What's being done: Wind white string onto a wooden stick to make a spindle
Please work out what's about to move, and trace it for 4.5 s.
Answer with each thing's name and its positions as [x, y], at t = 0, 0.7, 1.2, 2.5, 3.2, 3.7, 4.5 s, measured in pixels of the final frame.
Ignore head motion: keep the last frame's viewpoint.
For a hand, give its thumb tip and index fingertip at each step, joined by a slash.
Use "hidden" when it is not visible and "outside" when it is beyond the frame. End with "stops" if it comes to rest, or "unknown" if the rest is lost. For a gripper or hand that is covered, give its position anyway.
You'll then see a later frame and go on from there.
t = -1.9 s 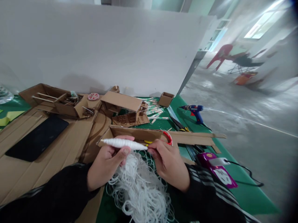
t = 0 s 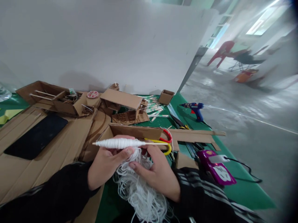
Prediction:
wooden stick wound with white string: [122, 144] [121, 144] [124, 148] [119, 145] [136, 167] [158, 154] [159, 150]
tangled bundle of white string: [141, 186] [140, 180] [141, 190] [138, 186] [143, 194] [141, 188] [139, 185]
left hand: [134, 146]/[134, 139] [129, 147]/[128, 140] [136, 151]/[133, 145] [132, 147]/[128, 141] [134, 160]/[144, 148] [135, 159]/[137, 151] [132, 156]/[125, 150]
right hand: [133, 160]/[136, 152] [145, 148]/[144, 147] [132, 160]/[139, 159] [143, 157]/[138, 158] [137, 169]/[136, 154] [156, 154]/[152, 152] [144, 155]/[148, 157]

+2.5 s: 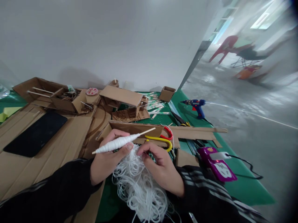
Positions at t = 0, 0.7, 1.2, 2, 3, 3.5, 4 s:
wooden stick wound with white string: [119, 143] [137, 165] [159, 151] [160, 147] [152, 156] [151, 154] [156, 148]
tangled bundle of white string: [139, 183] [143, 192] [142, 184] [140, 182] [143, 187] [143, 188] [143, 183]
left hand: [132, 144]/[128, 139] [134, 158]/[145, 145] [135, 156]/[137, 148] [132, 153]/[125, 148] [133, 158]/[133, 155] [133, 159]/[133, 159] [127, 154]/[128, 155]
right hand: [144, 155]/[138, 156] [137, 166]/[137, 151] [156, 151]/[153, 150] [145, 153]/[148, 154] [137, 163]/[137, 158] [144, 160]/[143, 159] [144, 154]/[147, 154]

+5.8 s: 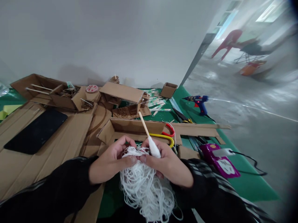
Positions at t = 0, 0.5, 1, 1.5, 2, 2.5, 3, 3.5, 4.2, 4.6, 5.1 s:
wooden stick wound with white string: [154, 147] [156, 144] [150, 151] [151, 150] [156, 152] [156, 153] [156, 153] [152, 156] [146, 156] [153, 155] [153, 154]
left hand: [140, 156]/[134, 148] [132, 153]/[134, 148] [136, 153]/[135, 148] [129, 154]/[129, 161] [139, 156]/[139, 153] [131, 154]/[130, 159] [133, 145]/[133, 150] [138, 156]/[139, 169] [136, 156]/[137, 156] [128, 150]/[131, 152] [138, 151]/[134, 143]
right hand: [138, 156]/[142, 153] [142, 148]/[145, 148] [135, 158]/[139, 160] [139, 155]/[138, 161] [146, 144]/[148, 159] [145, 143]/[146, 160] [145, 142]/[144, 159] [142, 146]/[136, 155] [139, 148]/[132, 142] [143, 140]/[132, 143] [144, 140]/[132, 139]

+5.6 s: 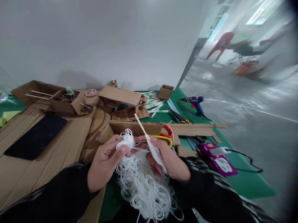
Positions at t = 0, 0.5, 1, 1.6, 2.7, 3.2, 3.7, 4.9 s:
wooden stick wound with white string: [155, 152] [158, 150] [152, 158] [147, 165] [134, 153] [131, 151] [115, 123] [149, 132]
tangled bundle of white string: [143, 182] [145, 181] [146, 186] [146, 190] [149, 175] [150, 174] [145, 174] [146, 171]
left hand: [125, 144]/[127, 158] [125, 145]/[134, 138] [136, 159]/[141, 149] [135, 165]/[132, 160] [118, 154]/[121, 147] [111, 151]/[105, 154] [105, 144]/[98, 164] [122, 152]/[111, 170]
right hand: [147, 136]/[135, 141] [156, 149]/[151, 155] [152, 160]/[146, 160] [138, 173]/[144, 172] [160, 137]/[158, 146] [159, 130]/[161, 140] [168, 134]/[164, 133] [156, 141]/[157, 145]

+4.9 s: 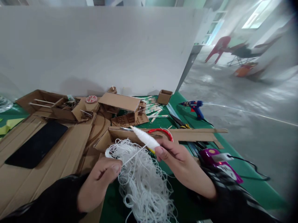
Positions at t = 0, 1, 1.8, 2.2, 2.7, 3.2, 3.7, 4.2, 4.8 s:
wooden stick wound with white string: [147, 139] [129, 152] [123, 161] [119, 157] [118, 156] [116, 155] [115, 155] [116, 152] [114, 155]
tangled bundle of white string: [143, 181] [142, 188] [140, 193] stops
left hand: [119, 161]/[108, 180] [127, 159]/[126, 171] [125, 163]/[128, 157] [123, 163]/[128, 152] [121, 161]/[126, 150] [120, 160]/[126, 150] [123, 159]/[127, 150] [122, 156]/[124, 147] [126, 160]/[126, 151]
right hand: [153, 149]/[154, 153] [147, 162]/[147, 160] [146, 162]/[147, 162] [144, 158]/[143, 162] [147, 156]/[143, 158] [146, 157]/[143, 158] [147, 156]/[144, 157] [147, 155]/[145, 155] [147, 156]/[145, 159]

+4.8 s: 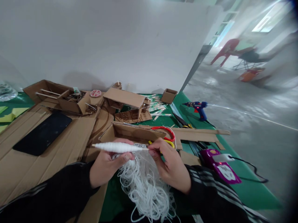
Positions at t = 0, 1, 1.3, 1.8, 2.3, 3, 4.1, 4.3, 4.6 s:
wooden stick wound with white string: [119, 147] [118, 147] [118, 148] [124, 140] [130, 132] [127, 135] [150, 127] [148, 131] [138, 138]
left hand: [131, 153]/[130, 145] [132, 154]/[131, 146] [131, 152]/[132, 146] [128, 148]/[129, 148] [121, 144]/[126, 147] [131, 150]/[131, 151] [128, 162]/[131, 162] [131, 167]/[134, 166] [132, 163]/[131, 161]
right hand: [152, 151]/[149, 153] [149, 154]/[148, 151] [150, 152]/[148, 151] [152, 148]/[152, 150] [154, 148]/[149, 148] [152, 147]/[147, 146] [157, 146]/[156, 149] [151, 153]/[150, 151] [143, 175]/[143, 162]

